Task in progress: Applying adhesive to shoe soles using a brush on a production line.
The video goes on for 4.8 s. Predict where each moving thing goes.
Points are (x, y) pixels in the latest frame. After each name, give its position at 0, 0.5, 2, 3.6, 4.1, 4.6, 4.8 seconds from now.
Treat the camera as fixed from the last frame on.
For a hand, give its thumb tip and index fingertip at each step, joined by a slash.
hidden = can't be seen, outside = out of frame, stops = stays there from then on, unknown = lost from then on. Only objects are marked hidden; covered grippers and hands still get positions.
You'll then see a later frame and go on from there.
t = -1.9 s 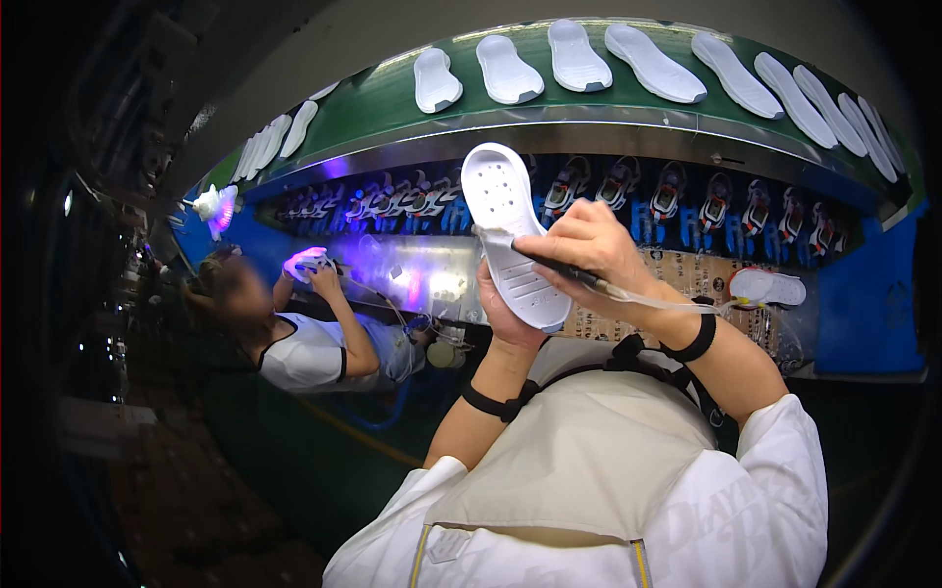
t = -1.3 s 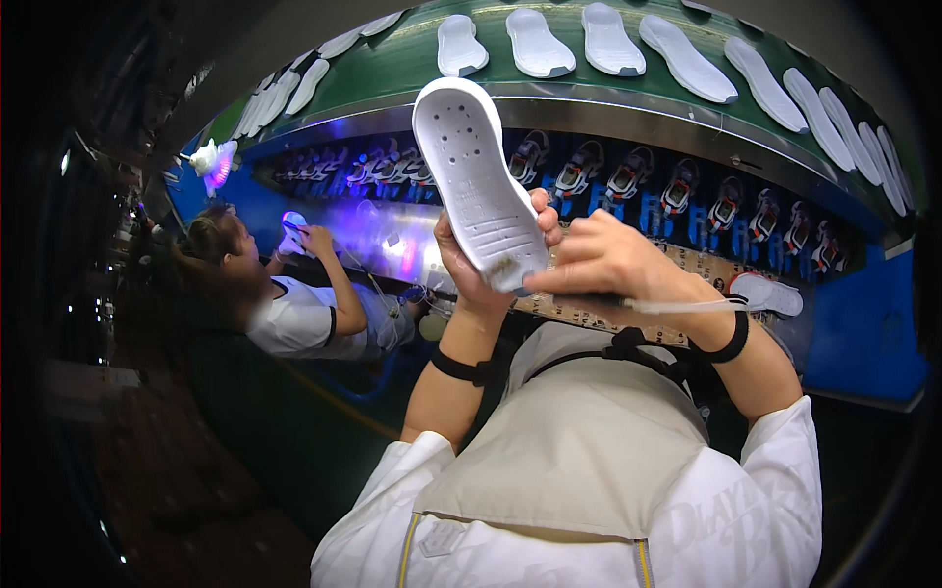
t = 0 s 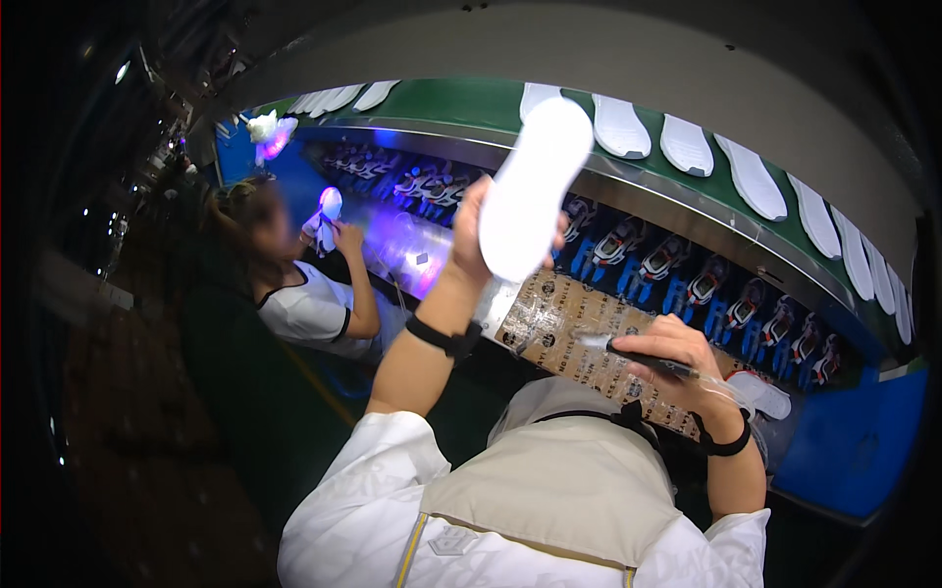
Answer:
black glue brush with feed tube: (648, 359) (657, 345) (644, 289) (611, 350) (628, 349) (630, 347) (628, 333)
white shoe sole: (533, 188) hidden (489, 88) stops
white shoe sole: hidden hidden (566, 307) (557, 228) (620, 252) (596, 268) (576, 267)
left hand: (488, 175)/(556, 177) (435, 120)/(451, 124) (528, 264)/(589, 270) (499, 172)/(595, 194) (626, 173)/(656, 218) (626, 204)/(629, 247) (588, 200)/(608, 243)
right hand: (627, 371)/(621, 340) (643, 353)/(641, 332) (639, 295)/(633, 281) (603, 368)/(583, 341) (615, 354)/(598, 330) (620, 354)/(601, 331) (613, 345)/(597, 321)

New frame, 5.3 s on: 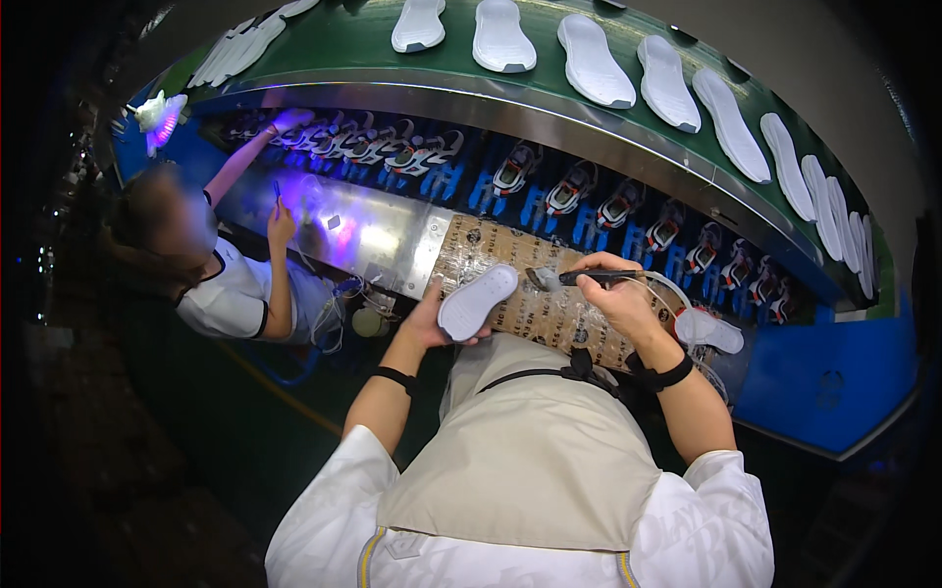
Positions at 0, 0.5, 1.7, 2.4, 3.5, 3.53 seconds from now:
black glue brush with feed tube: (592, 276) (544, 277) (532, 337) (530, 327) (573, 303) (573, 302)
white shoe sole: (478, 301) (522, 248) (486, 222) (481, 180) (401, 68) (378, 53)
left hand: (438, 274)/(484, 291) (489, 256)/(529, 244) (447, 225)/(510, 204) (415, 182)/(504, 186) (344, 65)/(416, 49) (324, 45)/(394, 20)
right hand: (576, 283)/(573, 273) (527, 280)/(529, 262) (519, 342)/(502, 319) (527, 342)/(497, 325) (560, 316)/(549, 291) (557, 316)/(545, 292)

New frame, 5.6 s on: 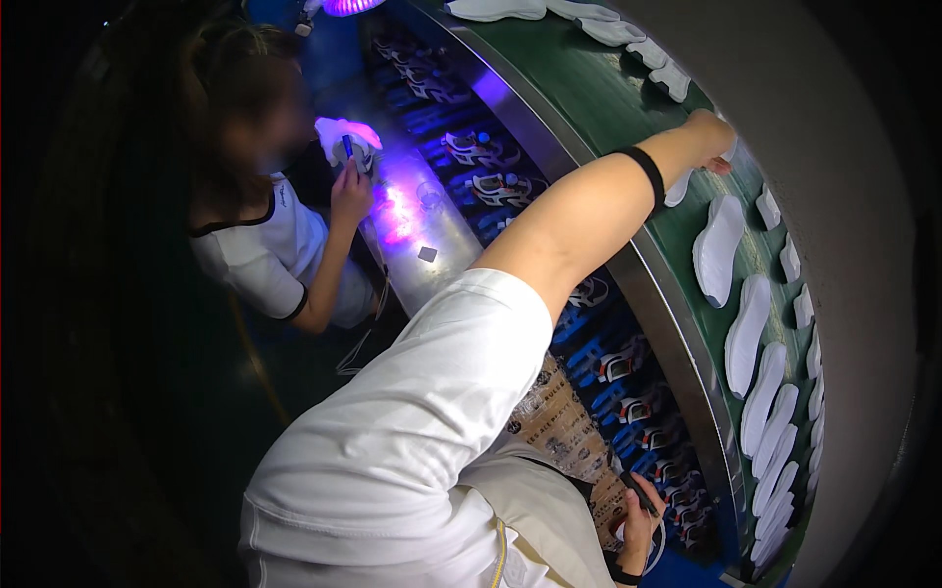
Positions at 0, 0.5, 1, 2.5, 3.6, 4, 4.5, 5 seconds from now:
black glue brush with feed tube: (637, 491) (643, 478) (644, 475) (634, 465) (612, 510) (609, 538) (626, 515) (622, 510)
white shoe sole: (496, 9) (495, 10) (505, 27) (578, 469) (627, 459) (673, 477) (682, 466) (631, 457)
left hand: (737, 142)/(736, 127) (491, 30)/(462, 5) (474, 32)/(461, 33) (560, 395)/(606, 411) (609, 365)/(660, 406) (668, 363)/(705, 429) (725, 407)/(712, 420) (697, 439)/(647, 428)
right hand: (627, 491)/(633, 479) (629, 478)/(636, 467) (631, 473)/(637, 460) (617, 464)/(627, 450) (587, 524)/(597, 510) (594, 538)/(601, 527) (608, 520)/(618, 507) (605, 511)/(614, 500)

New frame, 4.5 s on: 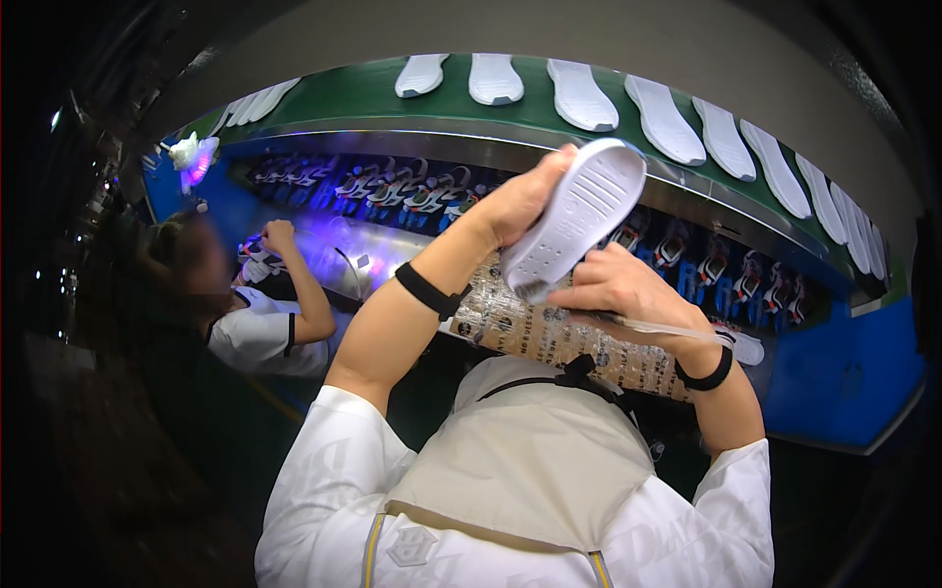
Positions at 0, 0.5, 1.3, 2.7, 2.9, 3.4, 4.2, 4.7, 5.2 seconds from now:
black glue brush with feed tube: (586, 307) (594, 310) (586, 297) (540, 235) (504, 289) (510, 331) (532, 340) (542, 353) (563, 349)
white shoe sole: (575, 218) (559, 254) (493, 329) (497, 266) (496, 259) (460, 242) (508, 228) (513, 267) (360, 126)
left hand: (569, 145)/(604, 170) (592, 192)/(581, 234) (452, 306)/(495, 320) (472, 272)/(520, 260) (463, 271)/(508, 253) (431, 251)/(483, 232) (450, 223)/(517, 232) (473, 246)/(511, 260) (323, 133)/(373, 126)
right hand: (577, 326)/(557, 302) (587, 325)/(569, 305) (574, 299)/(570, 292) (520, 253)/(514, 229) (504, 288)/(492, 265) (499, 335)/(482, 317) (523, 367)/(498, 350) (530, 362)/(511, 344) (545, 351)/(544, 329)

